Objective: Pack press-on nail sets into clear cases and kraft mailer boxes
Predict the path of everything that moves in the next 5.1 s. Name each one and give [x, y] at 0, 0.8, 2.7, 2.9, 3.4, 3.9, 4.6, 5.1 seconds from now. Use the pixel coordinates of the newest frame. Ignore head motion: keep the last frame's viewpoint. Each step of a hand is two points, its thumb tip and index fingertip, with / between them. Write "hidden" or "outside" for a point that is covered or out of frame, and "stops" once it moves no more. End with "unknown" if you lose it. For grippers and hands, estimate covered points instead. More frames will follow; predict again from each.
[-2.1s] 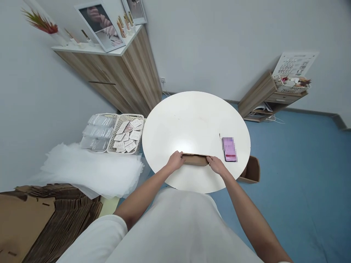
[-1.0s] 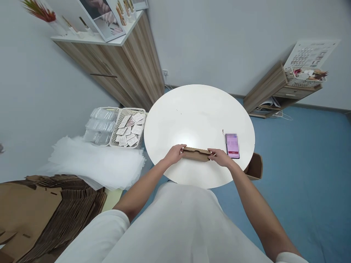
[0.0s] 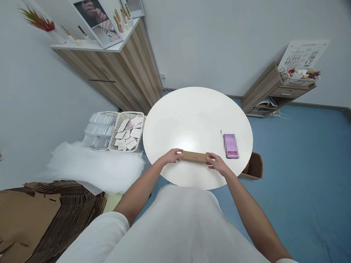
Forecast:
small kraft mailer box: [194, 156] [192, 156] [252, 170] [249, 161] [249, 161] hidden hidden hidden
left hand: [184, 155]/[183, 152] [186, 163]/[182, 155] [287, 174]/[280, 163] [284, 173]/[277, 162] [235, 169]/[232, 164] [173, 176]/[172, 170] [132, 170]/[130, 166] [117, 144]/[116, 139]
right hand: [207, 158]/[206, 154] [204, 166]/[204, 163] unknown

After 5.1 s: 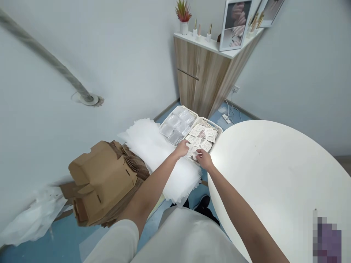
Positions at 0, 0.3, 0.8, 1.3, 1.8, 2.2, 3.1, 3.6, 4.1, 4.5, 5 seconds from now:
white card of dark pink press-on nails: hidden [190, 149] [190, 150] [198, 152] [218, 165] [235, 188] [259, 213] [257, 210] [227, 177] [220, 169] [221, 169]
left hand: [188, 148]/[188, 141] [186, 147]/[187, 143] [189, 148]/[187, 144] [196, 150]/[194, 144] [219, 167]/[220, 165] [235, 187]/[234, 186] [252, 221]/[259, 201] [251, 217]/[256, 197] [221, 182]/[224, 170] [216, 173]/[217, 162] [215, 177]/[215, 164]
right hand: [198, 156]/[196, 151] [196, 152]/[195, 147] [196, 151]/[194, 148] [203, 152]/[206, 151] [216, 174]/[218, 169] [238, 200]/[248, 183] [261, 229]/[269, 210] [260, 224]/[265, 206] [230, 187]/[233, 174] [222, 177]/[225, 166] [223, 180]/[230, 170]

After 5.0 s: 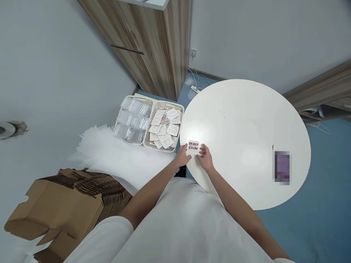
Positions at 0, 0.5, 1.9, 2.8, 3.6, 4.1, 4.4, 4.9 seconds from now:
clear hinged plastic case: hidden hidden hidden hidden [137, 122] [133, 126] [136, 146] [198, 199]
left hand: [190, 156]/[188, 144] [192, 158]/[188, 144] [190, 163]/[189, 154] [129, 181]/[129, 172] [130, 127]/[126, 124] [128, 131]/[128, 129] [128, 154]/[131, 152] [198, 205]/[203, 194]
right hand: [197, 156]/[202, 144] [197, 155]/[201, 145] [207, 163]/[208, 156] [154, 163]/[155, 158] [140, 125]/[144, 116] [136, 128]/[141, 118] [143, 150]/[147, 136] [206, 203]/[205, 196]

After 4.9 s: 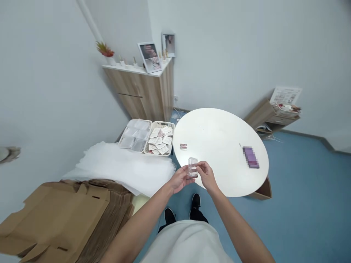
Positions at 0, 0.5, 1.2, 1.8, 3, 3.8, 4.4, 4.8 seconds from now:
clear hinged plastic case: [192, 168] [235, 165] [237, 158] [234, 155] [240, 158] [232, 161] [225, 160] [222, 160]
left hand: [193, 169]/[196, 166] [236, 169]/[230, 166] [239, 167]/[230, 151] [236, 165]/[228, 149] [240, 166]/[233, 151] [231, 166]/[226, 159] [221, 164]/[218, 159] [219, 166]/[218, 162]
right hand: [198, 167]/[197, 166] [245, 166]/[239, 162] [267, 182]/[260, 173] [285, 188]/[277, 177] [248, 162]/[243, 155] [242, 155]/[235, 157] [232, 165]/[230, 161] [228, 165]/[226, 161]

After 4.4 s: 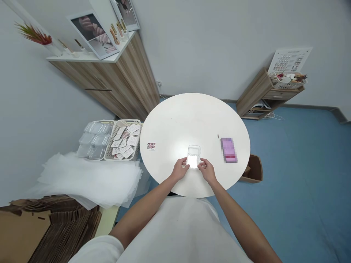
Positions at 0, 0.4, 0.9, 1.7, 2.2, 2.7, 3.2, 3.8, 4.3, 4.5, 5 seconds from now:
white card of dark pink press-on nails: [151, 146] [151, 146] [151, 146] [151, 146] [151, 146] [151, 147] [152, 146] [161, 153] [186, 159] [194, 161] [194, 162]
left hand: [189, 165]/[187, 158] [189, 165]/[190, 160] [189, 168]/[190, 164] [183, 171]/[183, 165] [153, 163]/[153, 158] [148, 153]/[149, 145] [149, 152]/[150, 144] [158, 158]/[160, 147] [181, 166]/[183, 152] [190, 168]/[191, 155] [191, 169]/[191, 157]
right hand: [199, 166]/[200, 159] [199, 164]/[200, 158] [199, 166]/[200, 159] [202, 168]/[202, 161] [175, 164]/[175, 159] [160, 154]/[160, 146] [158, 151]/[157, 143] [166, 158]/[167, 147] [190, 166]/[191, 154] [198, 167]/[199, 156] [198, 169]/[198, 157]

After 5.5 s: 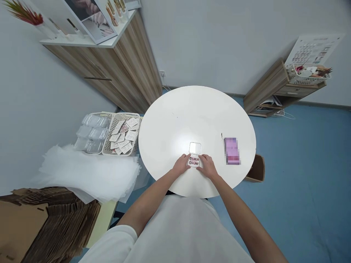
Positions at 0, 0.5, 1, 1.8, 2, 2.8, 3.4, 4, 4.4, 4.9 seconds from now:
white card of dark pink press-on nails: [194, 161] [193, 160] [194, 160] [194, 168] [194, 171] [194, 170] [196, 167] [199, 168] [199, 167] [178, 163]
clear hinged plastic case: [194, 158] [194, 158] [194, 157] [195, 165] [195, 168] [194, 169] [196, 167] [199, 167] [199, 167] [178, 163]
left hand: [190, 167]/[191, 155] [190, 167]/[191, 155] [187, 164]/[189, 157] [189, 169]/[188, 161] [187, 169]/[189, 163] [186, 165]/[191, 166] [191, 169]/[192, 162] [193, 171]/[193, 171] [194, 180]/[195, 155] [176, 173]/[176, 154]
right hand: [198, 168]/[198, 157] [198, 167]/[198, 156] [200, 165]/[201, 156] [201, 176]/[203, 163] [202, 180]/[204, 165] [205, 166]/[201, 161] [204, 171]/[202, 165] [206, 170]/[205, 165] [207, 169]/[206, 163] [186, 173]/[183, 157]

